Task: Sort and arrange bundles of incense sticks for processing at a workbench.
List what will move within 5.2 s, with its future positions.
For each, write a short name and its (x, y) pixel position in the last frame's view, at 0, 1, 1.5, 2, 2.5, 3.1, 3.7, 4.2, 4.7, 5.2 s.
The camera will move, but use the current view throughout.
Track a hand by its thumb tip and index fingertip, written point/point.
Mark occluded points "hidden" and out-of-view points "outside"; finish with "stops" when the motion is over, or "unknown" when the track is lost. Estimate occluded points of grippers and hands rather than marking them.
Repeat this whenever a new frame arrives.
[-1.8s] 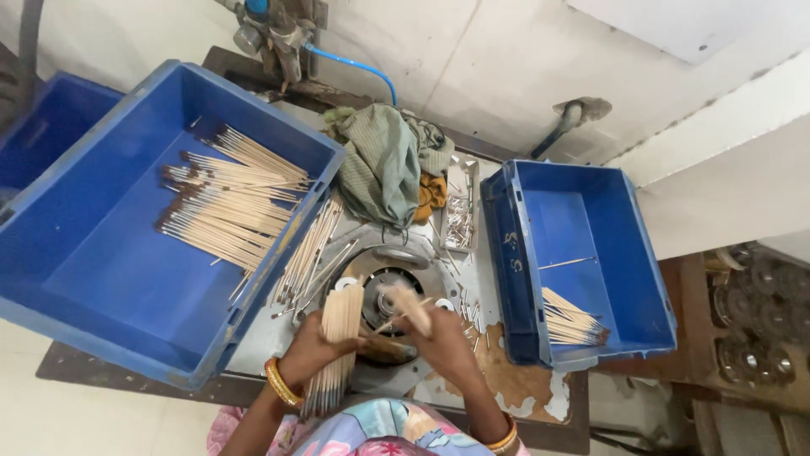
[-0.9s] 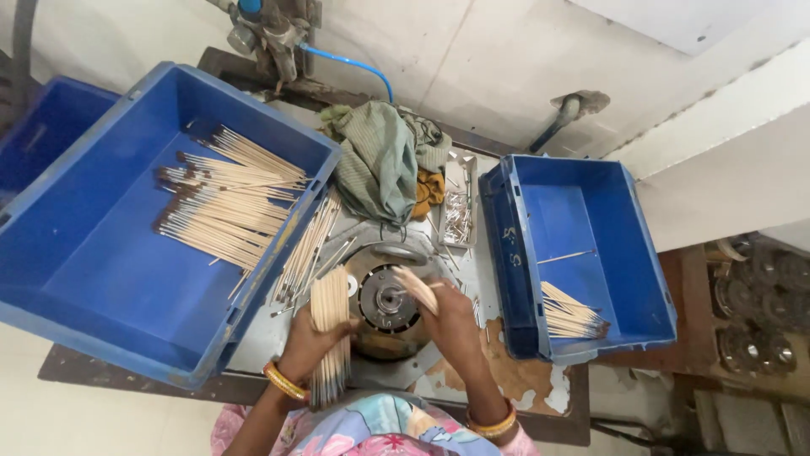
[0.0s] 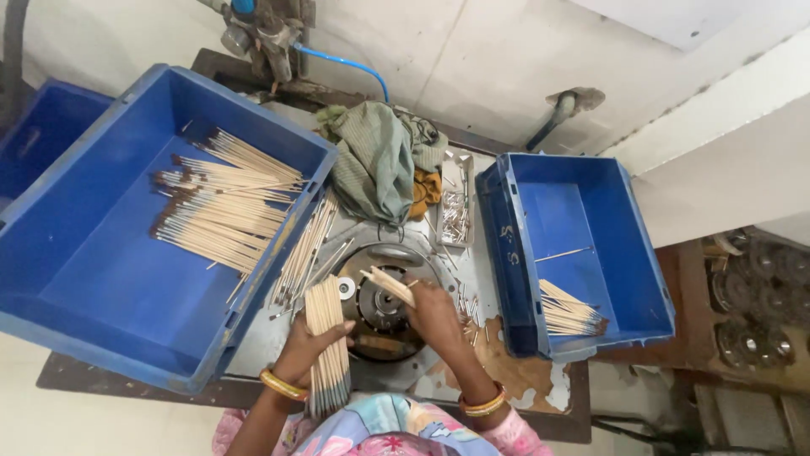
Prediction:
thick bundle of blue-tipped sticks: (328, 342) (318, 357) (332, 337) (313, 362) (325, 335) (340, 338) (320, 355) (330, 346) (331, 346) (322, 350)
loose bundle of dark-tipped sticks: (392, 288) (384, 292) (397, 312) (383, 291) (395, 289) (372, 330) (390, 291) (390, 289) (382, 303) (398, 313)
left hand: (348, 327)/(342, 320) (329, 338)/(330, 327) (359, 344)/(357, 320) (330, 352)/(327, 339) (345, 325)/(337, 311) (356, 346)/(353, 320) (333, 351)/(332, 338) (345, 332)/(342, 325) (349, 347)/(350, 332) (342, 345)/(338, 326)
right hand: (408, 301)/(407, 282) (401, 302)/(403, 281) (396, 329)/(390, 314) (396, 304)/(393, 282) (412, 308)/(415, 296) (365, 345)/(373, 331) (395, 303)/(395, 290) (410, 307)/(409, 287) (370, 321)/(375, 298) (384, 326)/(391, 311)

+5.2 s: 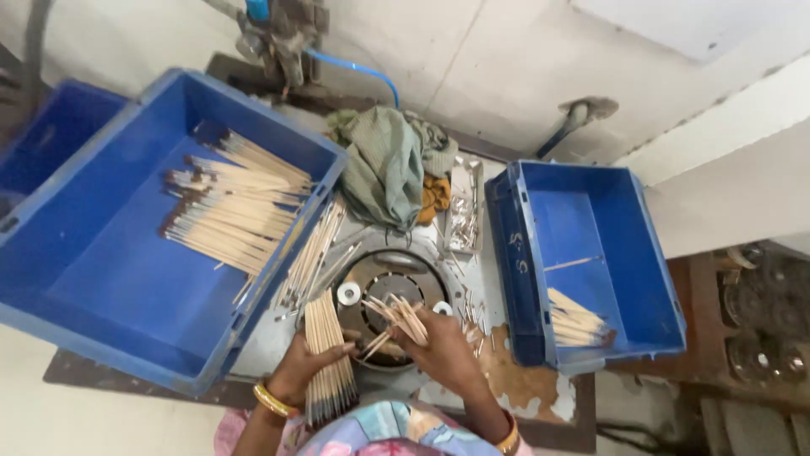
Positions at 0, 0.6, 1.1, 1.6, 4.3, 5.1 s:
loose bundle of dark-tipped sticks: (405, 320) (399, 308) (400, 335) (397, 303) (372, 333) (394, 331)
left hand: (347, 351)/(345, 331) (348, 345)/(347, 332) (354, 366)/(351, 339) (325, 346)/(328, 336) unknown
right hand: (391, 332)/(398, 318) (417, 320)/(415, 293) (391, 338)/(393, 340) (406, 318)/(407, 293) (329, 322)/(330, 319) (383, 326)/(381, 304)

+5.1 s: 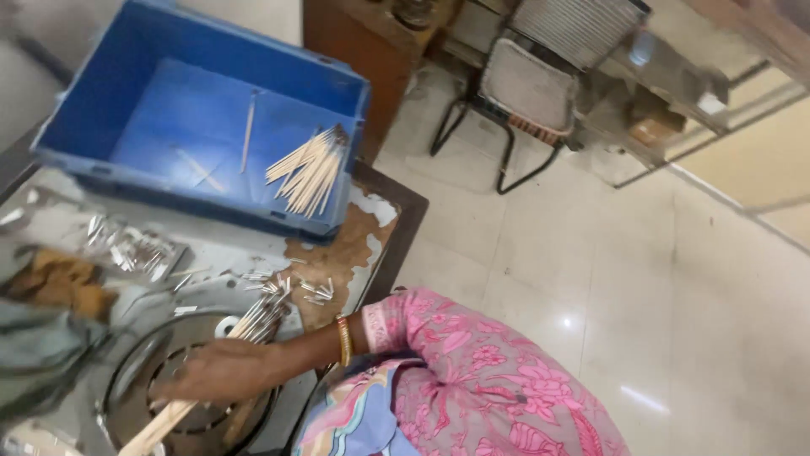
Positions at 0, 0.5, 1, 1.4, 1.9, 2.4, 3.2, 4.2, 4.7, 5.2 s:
loose bundle of dark-tipped sticks: (209, 374) outside outside outside outside outside outside (179, 335) (328, 199) (319, 179)
right hand: (195, 389)/(160, 389) outside (207, 411)/(183, 412) outside/(220, 449) outside/(206, 454) outside/(203, 453) outside (249, 308)/(236, 278) (299, 220)/(289, 194) (300, 182)/(292, 176)

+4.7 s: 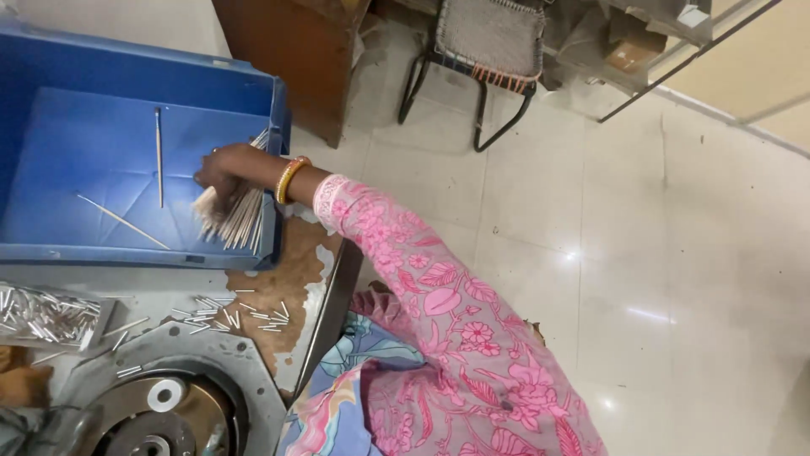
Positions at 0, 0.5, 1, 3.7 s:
loose bundle of dark-tipped sticks: (228, 193) (212, 173) outside outside
right hand: (222, 213)/(209, 187) (221, 173)/(211, 167) (267, 233)/(273, 216) (180, 213)/(185, 203)

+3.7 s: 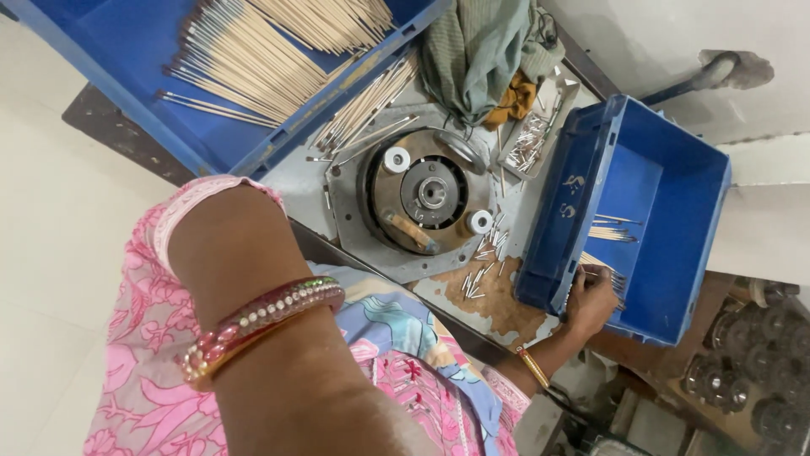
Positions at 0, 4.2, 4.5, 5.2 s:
thick bundle of dark-tipped sticks: (329, 15) (329, 15) (329, 15) outside

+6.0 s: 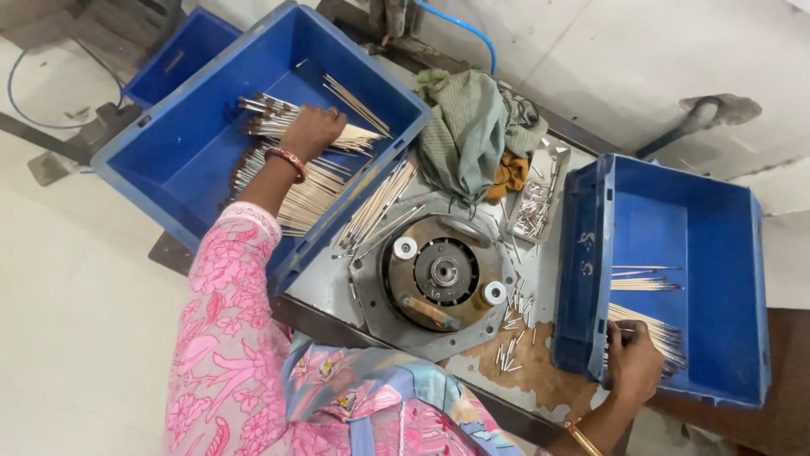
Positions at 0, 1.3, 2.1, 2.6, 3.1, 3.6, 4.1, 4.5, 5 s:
thick bundle of dark-tipped sticks: (310, 127) (400, 318) (387, 318) (393, 316) (387, 314) (398, 296) (424, 338) (409, 329) (388, 334)
single thin wooden stick: hidden hidden hidden hidden (406, 226) (423, 311) (432, 313) (438, 315) (504, 293)
left hand: (329, 126)/(333, 122) (418, 300)/(415, 277) (399, 301)/(397, 283) (407, 301)/(402, 276) (396, 300)/(394, 283) (408, 280)/(407, 271) (447, 330)/(452, 309) (436, 320)/(434, 303) (403, 306)/(403, 300)
right hand: (611, 322)/(620, 326) (402, 239)/(401, 232) (377, 253)/(383, 227) (390, 247)/(398, 240) (427, 186)/(429, 183) (433, 320)/(435, 304) (442, 275)/(438, 268) (439, 309)/(449, 299) (506, 292)/(503, 291)

